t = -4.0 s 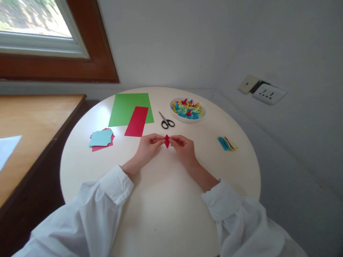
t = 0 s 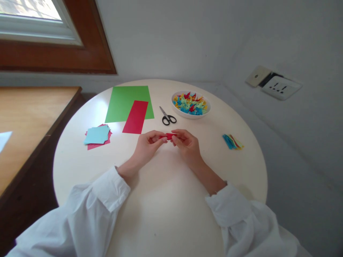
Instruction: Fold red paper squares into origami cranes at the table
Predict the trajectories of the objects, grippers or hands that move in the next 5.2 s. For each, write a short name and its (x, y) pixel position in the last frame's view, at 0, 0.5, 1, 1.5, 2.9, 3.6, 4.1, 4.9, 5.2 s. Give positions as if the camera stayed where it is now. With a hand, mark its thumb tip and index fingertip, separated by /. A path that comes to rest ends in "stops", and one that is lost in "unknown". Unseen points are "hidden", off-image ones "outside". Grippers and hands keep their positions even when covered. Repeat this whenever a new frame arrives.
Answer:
right hand: (171, 137)/(171, 132) (170, 138)/(170, 138) (169, 138)/(169, 139) (168, 138)/(168, 139) (171, 136)/(175, 132) (166, 140)/(168, 138) (168, 137)/(172, 135) (170, 138)/(170, 134) (165, 143)/(166, 140)

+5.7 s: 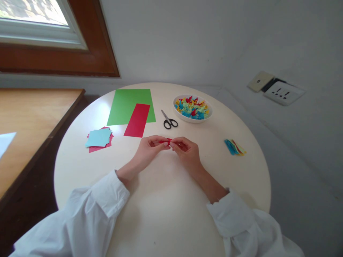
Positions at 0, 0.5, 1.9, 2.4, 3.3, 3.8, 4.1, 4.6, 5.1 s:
left hand: (171, 145)/(170, 142) (172, 145)/(171, 142) (169, 143)/(167, 144) (171, 145)/(169, 146) (171, 144)/(167, 154) (171, 147)/(168, 156) (165, 140)/(168, 144) (164, 138)/(167, 141) (168, 143)/(165, 141)
right hand: (170, 143)/(171, 143) (171, 144)/(170, 145) (168, 145)/(175, 142) (169, 143)/(172, 137) (171, 143)/(174, 141) (171, 143)/(174, 139) (174, 142)/(178, 139) (171, 145)/(169, 143) (169, 146)/(168, 141)

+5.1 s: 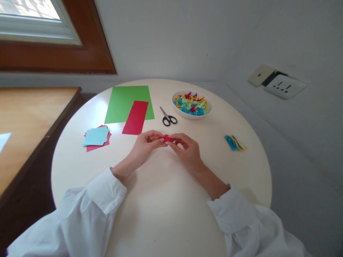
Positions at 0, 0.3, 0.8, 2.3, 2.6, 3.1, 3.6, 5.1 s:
small red folded origami paper: (167, 138) (167, 138) (168, 137) (166, 137) (166, 137) (165, 139) (166, 140) (168, 150)
left hand: (167, 140)/(164, 138) (167, 141)/(165, 138) (171, 142)/(167, 140) (168, 140)/(165, 141) (169, 139)/(162, 142) (169, 141)/(167, 143) (166, 143)/(163, 147) (172, 147)/(168, 140)

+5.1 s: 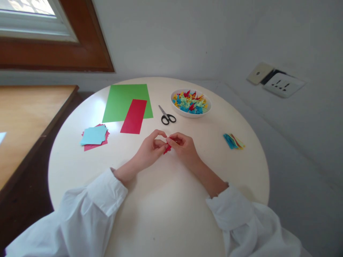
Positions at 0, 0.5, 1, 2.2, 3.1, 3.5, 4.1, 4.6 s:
small red folded origami paper: (167, 148) (165, 141) (164, 140) (166, 137) (165, 138) (168, 139) (165, 140) (166, 144)
left hand: (170, 146)/(167, 139) (165, 140)/(163, 140) (164, 138)/(163, 138) (166, 139)/(163, 140) (166, 140)/(158, 141) (167, 140)/(164, 139) (163, 139)/(162, 143) (170, 142)/(167, 148)
right hand: (166, 139)/(168, 141) (167, 138)/(168, 133) (165, 141)/(167, 140) (167, 140)/(168, 140) (167, 140)/(167, 141) (166, 142)/(171, 143) (166, 141)/(170, 134) (166, 139)/(172, 150)

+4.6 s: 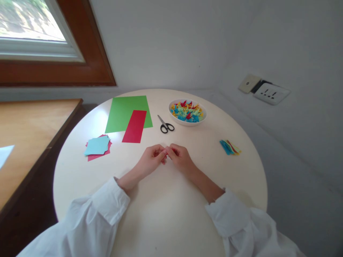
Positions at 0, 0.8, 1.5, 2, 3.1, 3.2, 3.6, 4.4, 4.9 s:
small red folded origami paper: (166, 152) (165, 153) (166, 153) (167, 152) (168, 147) (169, 144) (168, 143) (165, 144) (163, 143)
left hand: (169, 151)/(167, 156) (167, 148)/(162, 159) (168, 148)/(163, 159) (169, 149)/(163, 160) (167, 150)/(165, 150) (167, 149)/(164, 149) stops
right hand: (165, 148)/(171, 158) (165, 146)/(171, 158) (165, 145)/(171, 156) (167, 146)/(172, 158) (170, 142)/(174, 154) (167, 144)/(173, 151) (166, 146)/(169, 147) (165, 148)/(168, 148) (167, 148)/(166, 149)

